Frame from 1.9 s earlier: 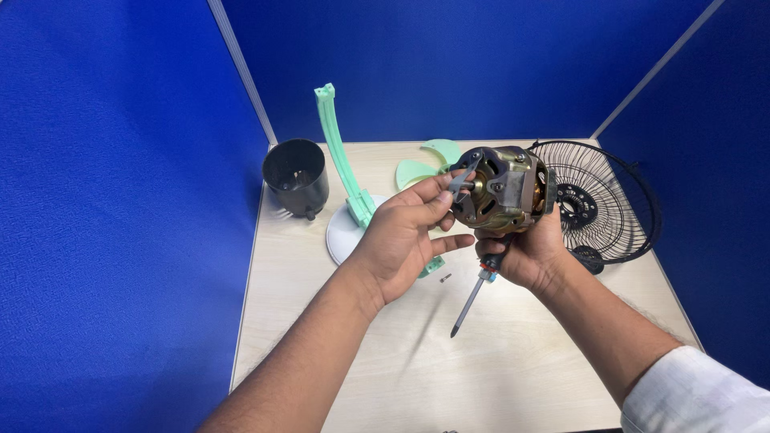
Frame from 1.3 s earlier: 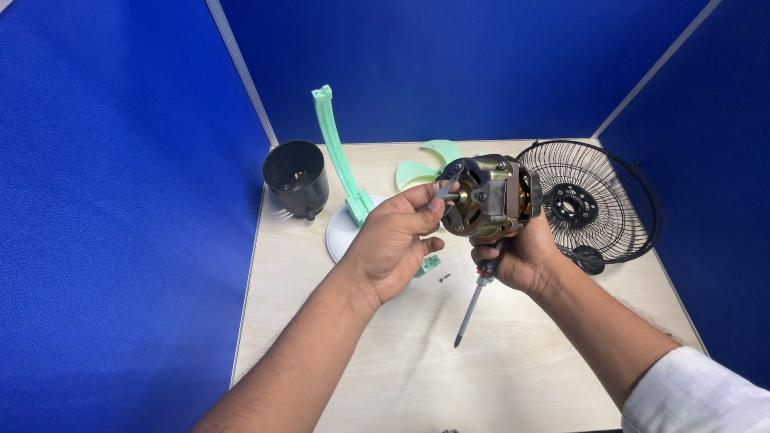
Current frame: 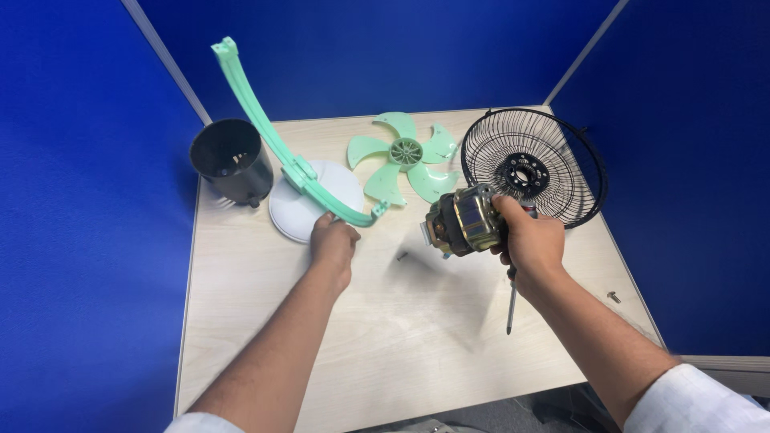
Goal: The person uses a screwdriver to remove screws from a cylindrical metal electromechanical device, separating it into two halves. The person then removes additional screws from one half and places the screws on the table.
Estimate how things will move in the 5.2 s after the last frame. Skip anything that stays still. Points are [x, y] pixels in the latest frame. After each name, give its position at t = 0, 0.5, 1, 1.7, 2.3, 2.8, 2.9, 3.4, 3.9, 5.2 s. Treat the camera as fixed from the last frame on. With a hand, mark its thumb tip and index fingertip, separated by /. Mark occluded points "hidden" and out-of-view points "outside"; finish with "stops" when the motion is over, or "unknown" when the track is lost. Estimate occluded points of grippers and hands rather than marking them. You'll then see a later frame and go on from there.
cylindrical metal fan motor: [466, 221] [409, 235] [375, 243] [371, 237] [367, 235] [353, 233] [352, 234] [355, 236] stops
black and red screwdriver: [514, 279] [443, 212] [389, 227] [472, 232] [455, 224] [440, 230] [439, 230] [439, 228] [439, 226] [407, 199]
left hand: [357, 234]/[341, 208] [409, 276]/[362, 207] [396, 275]/[354, 215] [397, 267]/[351, 212] [389, 268]/[346, 211] [384, 264]/[324, 214] [381, 265]/[328, 216] [381, 266]/[336, 219] [383, 267]/[335, 221] [387, 263]/[343, 218]
right hand: [496, 200]/[495, 222] [415, 218]/[438, 217] [367, 255]/[392, 230] [494, 200]/[480, 228] [461, 216]/[452, 216] [447, 223]/[440, 221] [447, 223]/[439, 221] [447, 221]/[439, 219] [445, 217]/[439, 217] [403, 208]/[404, 183]

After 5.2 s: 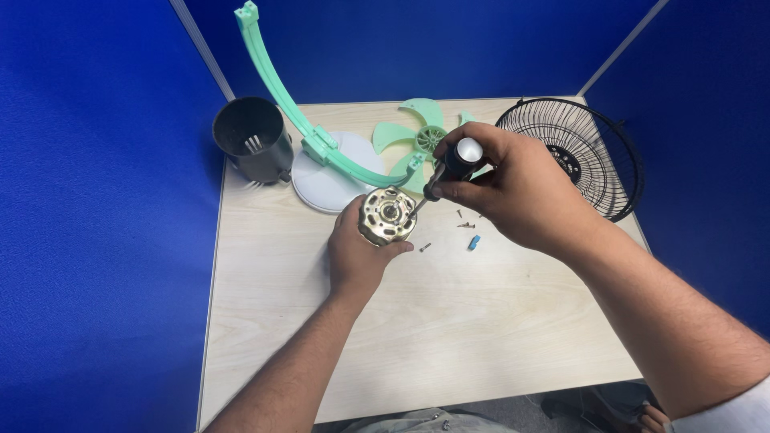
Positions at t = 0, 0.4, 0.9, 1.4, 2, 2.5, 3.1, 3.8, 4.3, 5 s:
cylindrical metal fan motor: [387, 216] [365, 213] [375, 222] [397, 239] [402, 233] [402, 232] [402, 228] stops
black and red screwdriver: [443, 178] [477, 170] [467, 190] [475, 190] [465, 199] [465, 201] [459, 198] [447, 182] [440, 191] [439, 191]
left hand: [413, 247]/[370, 200] [393, 236]/[352, 202] [396, 255]/[360, 204] [402, 275]/[390, 214] [404, 269]/[394, 205] [404, 268]/[392, 206] [406, 263]/[390, 202] [404, 258]/[381, 199] stops
right hand: [438, 187]/[440, 163] [486, 159]/[498, 148] [473, 181]/[485, 159] [480, 188]/[490, 170] [469, 211]/[473, 187] [473, 215]/[477, 193] [464, 212]/[467, 190] [446, 180]/[463, 167] [440, 209]/[434, 192] [425, 196]/[452, 186]

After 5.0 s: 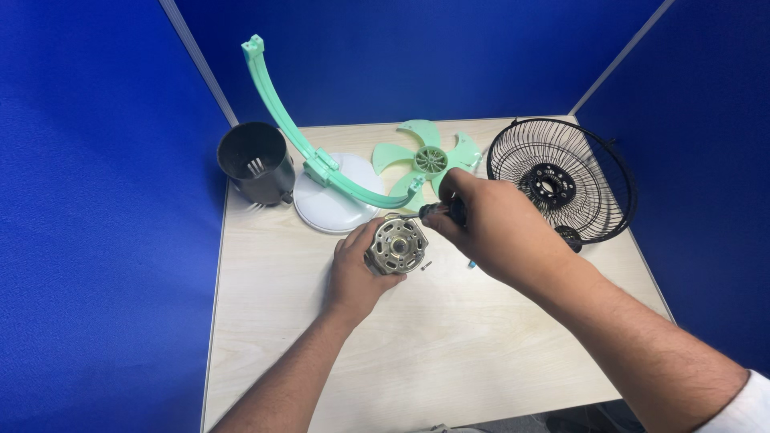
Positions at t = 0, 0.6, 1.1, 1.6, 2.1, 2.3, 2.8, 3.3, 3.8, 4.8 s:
black and red screwdriver: [437, 213] [439, 217] [435, 205] [429, 208] [424, 204] [426, 207] [422, 207] stops
right hand: [423, 219]/[449, 208] [444, 228]/[420, 207] [427, 209]/[424, 151] [420, 208]/[425, 164] [414, 200]/[425, 168] [427, 215]/[418, 160] [423, 210]/[416, 155] [415, 201]/[423, 164] [407, 191]/[437, 172] [417, 216]/[409, 144]

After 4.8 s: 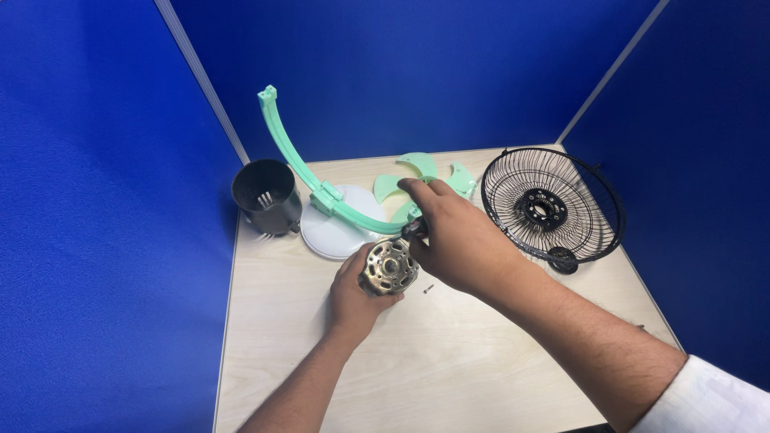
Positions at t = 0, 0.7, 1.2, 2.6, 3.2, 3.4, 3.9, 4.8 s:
black and red screwdriver: [415, 229] [433, 224] [419, 234] [418, 221] [415, 219] [411, 222] [411, 219] [415, 215]
right hand: [413, 238]/[403, 173] [412, 234]/[440, 188] [391, 248]/[415, 180] [396, 227]/[410, 196] [399, 233]/[420, 200] [401, 233]/[402, 208] [410, 232]/[398, 180] [413, 223]/[414, 170]

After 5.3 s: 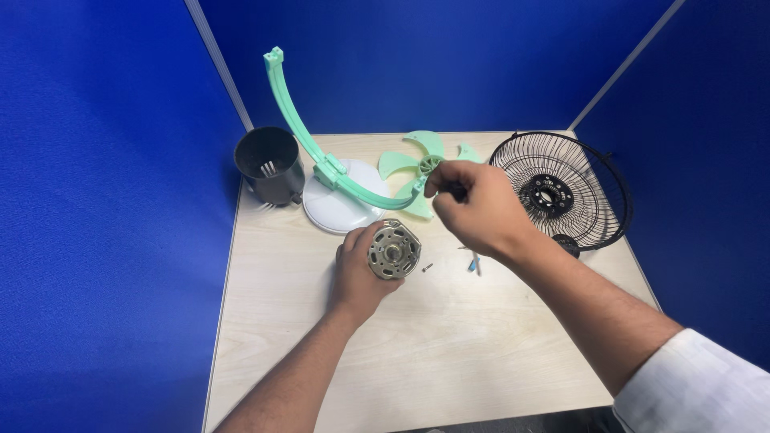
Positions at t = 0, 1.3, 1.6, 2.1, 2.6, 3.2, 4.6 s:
black and red screwdriver: [457, 198] [453, 260] [459, 219] [453, 197] [437, 210] [424, 212] [433, 200]
right hand: [445, 200]/[433, 197] [422, 216]/[419, 209] [459, 176]/[455, 169] [473, 187]/[469, 180] [447, 201]/[441, 199] [425, 211]/[421, 189] [414, 208]/[425, 177]

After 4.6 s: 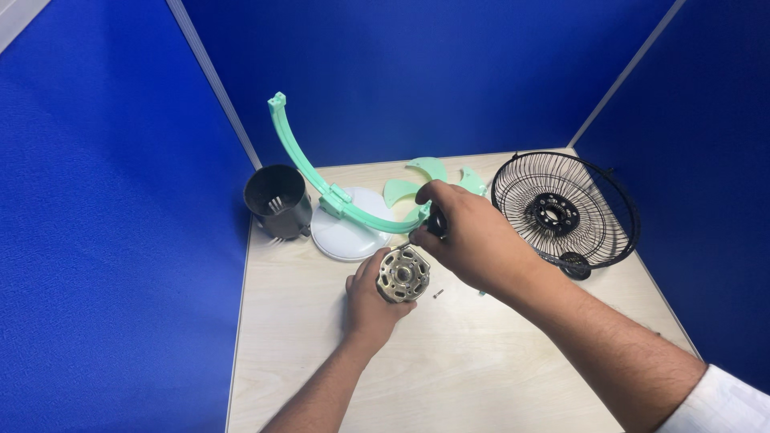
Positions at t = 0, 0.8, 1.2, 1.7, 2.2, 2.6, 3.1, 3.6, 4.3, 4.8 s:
cylindrical metal fan motor: [403, 274] [400, 276] [400, 280] [401, 281] [402, 280] [403, 281] [403, 280] [404, 281] [413, 282] [423, 283]
black and red screwdriver: [431, 226] [427, 235] [427, 238] [430, 241] [432, 241] [429, 245] [417, 232] [429, 216] [414, 228] [416, 229]
left hand: [414, 311]/[387, 250] [412, 309]/[385, 251] [412, 313]/[384, 254] [412, 315]/[384, 256] [413, 314]/[385, 256] [413, 315]/[386, 256] [412, 314]/[386, 255] [414, 315]/[389, 255] [419, 315]/[397, 254] [420, 312]/[403, 256]
right hand: [413, 235]/[422, 204] [425, 245]/[421, 196] [433, 245]/[431, 202] [428, 235]/[442, 205] [405, 252]/[433, 240] [411, 228]/[431, 246] [416, 245]/[414, 218] [415, 239]/[429, 233] [404, 257]/[426, 246] [414, 253]/[430, 253]

